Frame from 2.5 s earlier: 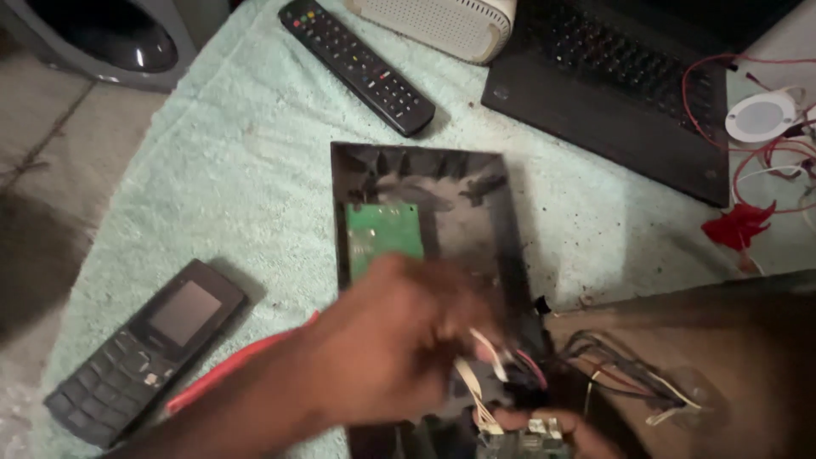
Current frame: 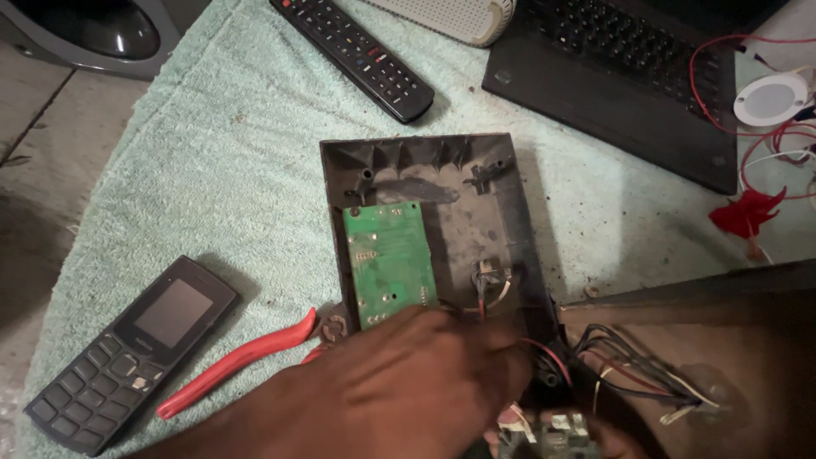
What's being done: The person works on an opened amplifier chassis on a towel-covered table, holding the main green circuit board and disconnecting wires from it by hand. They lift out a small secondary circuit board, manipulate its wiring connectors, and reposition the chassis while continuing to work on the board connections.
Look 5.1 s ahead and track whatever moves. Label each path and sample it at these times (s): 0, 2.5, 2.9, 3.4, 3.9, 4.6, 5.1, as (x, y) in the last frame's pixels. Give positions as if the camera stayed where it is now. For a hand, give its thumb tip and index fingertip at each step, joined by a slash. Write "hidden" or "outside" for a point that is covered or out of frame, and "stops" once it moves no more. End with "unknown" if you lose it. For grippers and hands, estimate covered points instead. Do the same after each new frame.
small circuit board with white connectors: (548, 439) (537, 443) (528, 446) (550, 432) (562, 431) (537, 438) (535, 437)
bundle of wires with white plugs: (518, 418) (519, 422) (517, 415) (516, 347) (514, 381) (515, 391) (517, 392)
left hand: (462, 390)/(483, 387) (490, 410)/(496, 395) (491, 414)/(491, 390) (473, 363)/(507, 339) (458, 389)/(516, 346) (511, 434)/(506, 372) (486, 403)/(483, 382)
right hand: (561, 426)/(512, 400) outside/(500, 410) (493, 457)/(499, 411) (506, 436)/(505, 364) (519, 442)/(527, 387) (505, 448)/(516, 395) unknown

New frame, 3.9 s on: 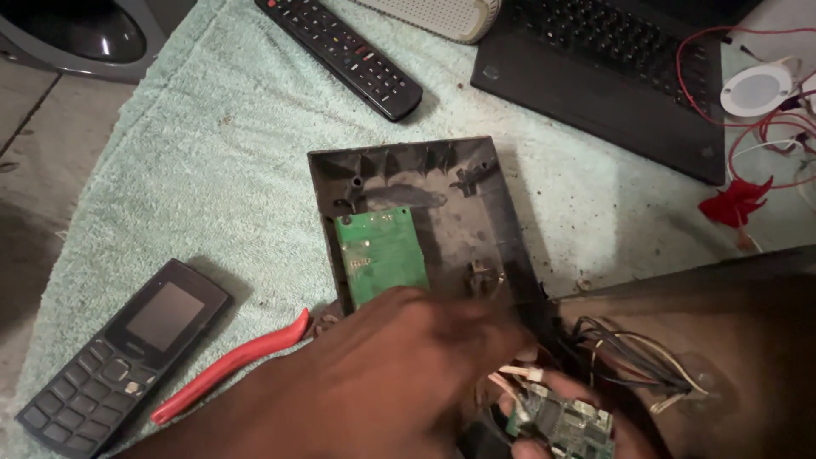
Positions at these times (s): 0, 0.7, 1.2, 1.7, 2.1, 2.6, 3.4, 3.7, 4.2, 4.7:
small circuit board with white connectors: (561, 425) (536, 431) (535, 431) (533, 431) (556, 418) (536, 441) outside outside outside outside
bundle of wires with white plugs: (513, 376) (514, 385) (516, 386) (502, 354) (487, 350) (497, 370) (491, 379) stops
left hand: (457, 384)/(514, 340) (510, 427)/(504, 367) (486, 397)/(482, 377) (443, 368)/(493, 330) (478, 372)/(522, 323) (463, 365)/(511, 329) outside outside outside outside

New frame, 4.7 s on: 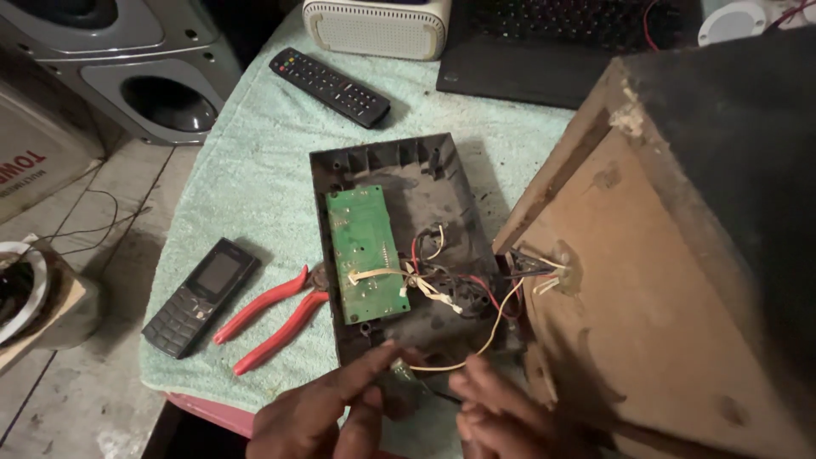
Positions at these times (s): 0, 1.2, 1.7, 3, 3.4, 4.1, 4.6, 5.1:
small circuit board with white connectors: (399, 380) (440, 363) (440, 363) (443, 377) (437, 377) (440, 381) (441, 380) (455, 377)
left hand: (369, 396)/(384, 350) (441, 404)/(404, 329) (429, 404)/(402, 332) (428, 419)/(398, 341) (424, 419)/(390, 342) (425, 418)/(391, 344) (430, 420)/(396, 344) (428, 416)/(407, 355)
right hand: (476, 457)/(470, 431) (474, 392)/(468, 370) (474, 391)/(469, 365) (486, 396)/(497, 341) (479, 399)/(491, 339) (480, 397)/(494, 342) (478, 397)/(490, 344) (486, 399)/(494, 353)

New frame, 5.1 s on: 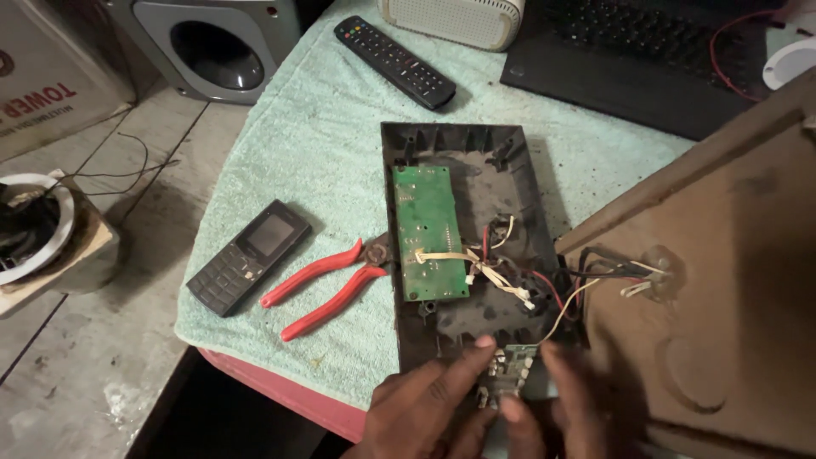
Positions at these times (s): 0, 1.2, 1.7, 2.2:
small circuit board with white connectors: (507, 375) (477, 352) (475, 317) (510, 364)
left hand: (488, 409)/(484, 345) (436, 415)/(418, 357) unknown
right hand: (525, 401)/(537, 357) (483, 380)/(513, 327) (474, 347)/(501, 287) (519, 379)/(539, 341)

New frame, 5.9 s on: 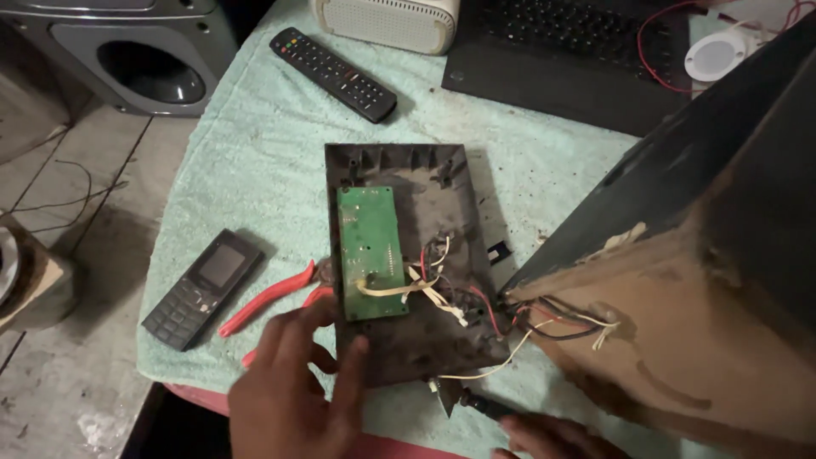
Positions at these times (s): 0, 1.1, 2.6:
small circuit board with white connectors: (445, 394) (492, 404) (500, 353)
black plastic chassis with green circuit board: (411, 261) (393, 260) (393, 260)
bundle of wires with white plugs: (431, 293) (431, 293) (450, 308)
left hand: (356, 340)/(332, 294) (340, 377)/(312, 356) (418, 339)/(446, 281)
right hand: (496, 453)/(513, 421) (537, 394)/(532, 377) (497, 384)/(509, 330)

